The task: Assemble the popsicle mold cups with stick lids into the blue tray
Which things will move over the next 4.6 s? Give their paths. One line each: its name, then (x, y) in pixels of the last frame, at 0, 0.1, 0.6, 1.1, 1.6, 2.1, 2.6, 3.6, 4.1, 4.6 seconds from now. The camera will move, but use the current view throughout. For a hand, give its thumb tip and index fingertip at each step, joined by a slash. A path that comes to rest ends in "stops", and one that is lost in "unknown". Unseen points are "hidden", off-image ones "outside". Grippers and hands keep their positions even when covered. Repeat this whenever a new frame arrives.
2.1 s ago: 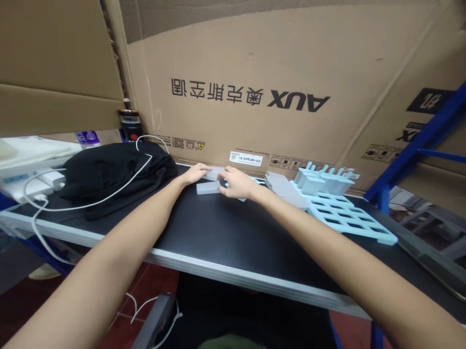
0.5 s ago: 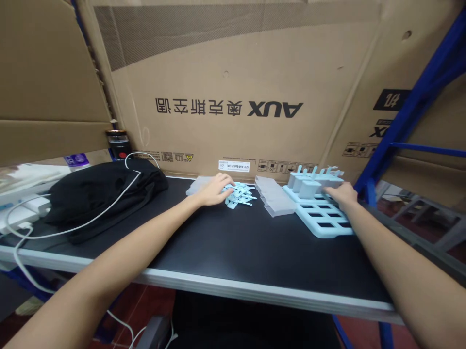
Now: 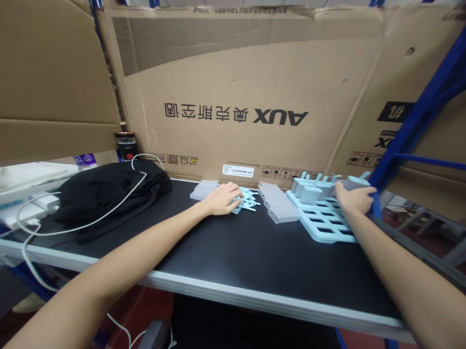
translucent popsicle mold cup: (355, 190) (365, 182) (263, 185) (262, 185) (233, 177) (210, 184) (208, 182) stops
light blue stick lid: (359, 179) (371, 169) (253, 184) hidden hidden hidden hidden hidden hidden hidden
left hand: (241, 200)/(242, 200) (234, 192)/(234, 192) (218, 187)/(215, 188) (218, 186)/(216, 187) (217, 177)/(219, 176) (203, 183)/(202, 181) stops
right hand: (338, 181)/(368, 179) (349, 174)/(373, 175) (255, 190)/(260, 182) (247, 187)/(256, 181) (232, 170)/(239, 165) (219, 179)/(218, 180) (218, 183)/(217, 184) unknown

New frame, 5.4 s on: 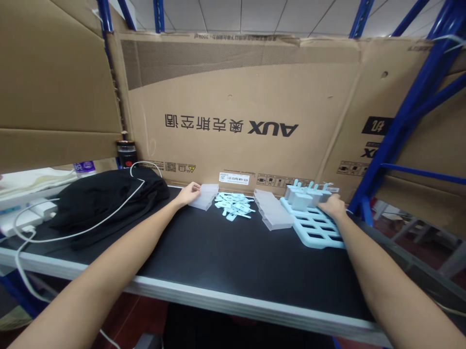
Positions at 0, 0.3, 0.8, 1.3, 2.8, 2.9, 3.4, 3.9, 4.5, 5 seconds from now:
translucent popsicle mold cup: (322, 198) (322, 198) (322, 199) (322, 197) (294, 165) (278, 166) (250, 191) (248, 192) (234, 177) (218, 184)
light blue stick lid: (324, 190) (323, 190) (325, 191) (325, 189) (295, 154) (278, 157) (243, 189) (241, 191) hidden hidden
left hand: (199, 193)/(200, 189) (201, 192)/(200, 189) (203, 191)/(201, 189) (203, 191)/(201, 189) (204, 183)/(204, 186) (207, 184)/(207, 186) (222, 194)/(223, 194) (229, 201)/(228, 200) (233, 193)/(233, 186) (213, 189)/(212, 182)

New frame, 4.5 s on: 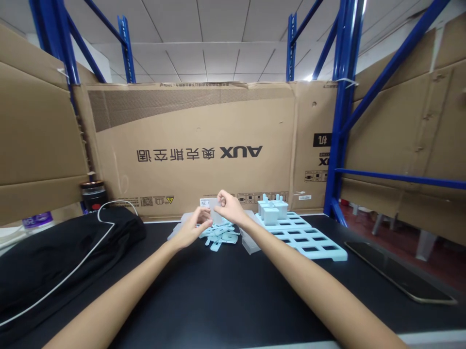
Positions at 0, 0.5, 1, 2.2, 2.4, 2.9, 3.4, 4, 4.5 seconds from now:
translucent popsicle mold cup: (210, 204) (196, 212) (186, 224) hidden hidden hidden hidden hidden hidden
translucent popsicle mold cup: hidden hidden (282, 211) (263, 202) (265, 202) (235, 210) (237, 200) (196, 209) (173, 229)
light blue stick lid: hidden hidden (281, 202) (258, 195) (260, 195) (228, 210) hidden hidden hidden
left hand: (211, 220)/(211, 212) (191, 219)/(190, 211) (177, 229)/(178, 221) (251, 189)/(249, 194) (252, 181)/(251, 188) (220, 202)/(219, 198) (232, 205)/(233, 198) (199, 202)/(199, 203) (175, 218)/(172, 223)
right hand: (217, 207)/(219, 202) (219, 192)/(221, 195) (281, 209)/(285, 203) (255, 202)/(263, 193) (256, 203)/(263, 195) (230, 219)/(234, 202) (233, 194)/(234, 197) (207, 200)/(209, 210) (212, 213)/(211, 217)

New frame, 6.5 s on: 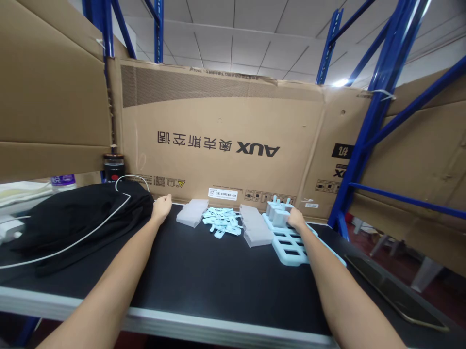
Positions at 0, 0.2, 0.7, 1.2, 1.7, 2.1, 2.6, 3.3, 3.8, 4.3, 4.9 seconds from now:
translucent popsicle mold cup: (289, 213) (292, 210) (287, 191) (251, 201) (245, 204) (232, 197) (205, 191) (198, 199) (198, 199) (198, 199) hidden
light blue stick lid: (288, 205) (293, 201) (287, 183) (246, 198) (239, 206) hidden hidden hidden hidden hidden hidden
translucent popsicle mold cup: hidden hidden hidden hidden hidden hidden hidden hidden (278, 217) (279, 214) (252, 204)
light blue stick lid: hidden hidden hidden hidden hidden hidden hidden hidden (279, 208) (279, 205) (245, 202)
left hand: (171, 195)/(170, 204) (171, 195)/(169, 204) (172, 195)/(169, 203) (173, 194)/(169, 203) (175, 195)/(170, 204) (178, 197)/(176, 202) (188, 205)/(187, 201) (188, 201)/(191, 196) (185, 196)/(187, 197) (184, 196)/(184, 199) (183, 196)/(183, 199)
right hand: (283, 211)/(287, 209) (284, 206)/(296, 206) (282, 190)/(289, 185) (252, 204)/(250, 197) (240, 211)/(243, 199) (225, 196)/(229, 195) (213, 186)/(214, 194) (235, 183)/(240, 179) (275, 212)/(285, 214) (271, 216)/(286, 220) (251, 211)/(252, 199)

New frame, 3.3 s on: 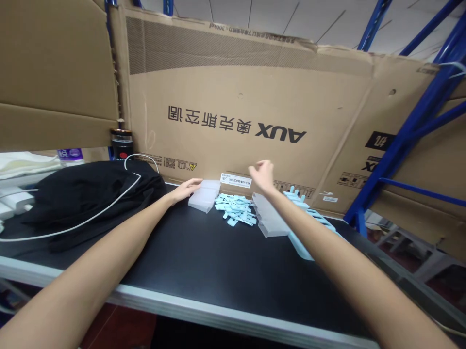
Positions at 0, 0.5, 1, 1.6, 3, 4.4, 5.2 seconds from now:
translucent popsicle mold cup: hidden (296, 209) (298, 206) (271, 194) (210, 186) (209, 189) hidden
light blue stick lid: hidden (299, 200) (298, 197) (264, 190) hidden hidden hidden
translucent popsicle mold cup: hidden hidden hidden hidden (294, 203) hidden (258, 194)
light blue stick lid: hidden hidden hidden hidden (295, 194) hidden (252, 194)
left hand: (201, 185)/(203, 180) (199, 180)/(199, 181) (197, 180)/(196, 183) stops
right hand: (254, 169)/(259, 166) (295, 203)/(303, 207) (289, 207)/(303, 212) (270, 201)/(271, 188) (220, 187)/(222, 187) unknown

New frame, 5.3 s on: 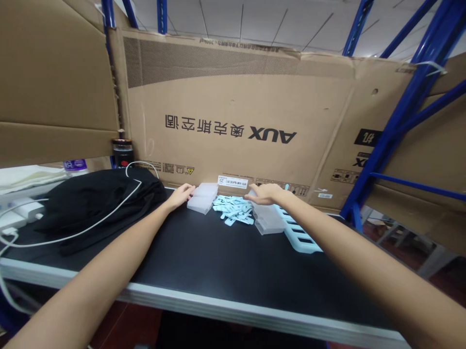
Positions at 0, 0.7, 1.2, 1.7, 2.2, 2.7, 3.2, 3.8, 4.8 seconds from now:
translucent popsicle mold cup: (253, 195) (210, 190) (207, 190) (207, 190) hidden hidden hidden hidden hidden
translucent popsicle mold cup: (282, 198) (282, 198) (282, 198) (285, 199) (286, 196) (262, 187) (248, 195) (265, 192) (258, 200)
light blue stick lid: (287, 188) (287, 188) (287, 188) (286, 191) (288, 188) (257, 186) (243, 197) hidden hidden
left hand: (195, 187)/(194, 191) (194, 184)/(195, 189) (196, 189)/(195, 189) (195, 187)/(194, 189) (195, 186)/(193, 189) (195, 187)/(193, 189) (192, 205)/(195, 184) (194, 208)/(197, 188) (192, 195)/(192, 182)
right hand: (246, 198)/(251, 191) (218, 186)/(222, 189) (218, 190)/(218, 190) (277, 195)/(292, 193) (277, 194)/(290, 194) (259, 194)/(263, 182) (241, 202)/(246, 190) (264, 194)/(269, 189) (267, 191)/(271, 187)

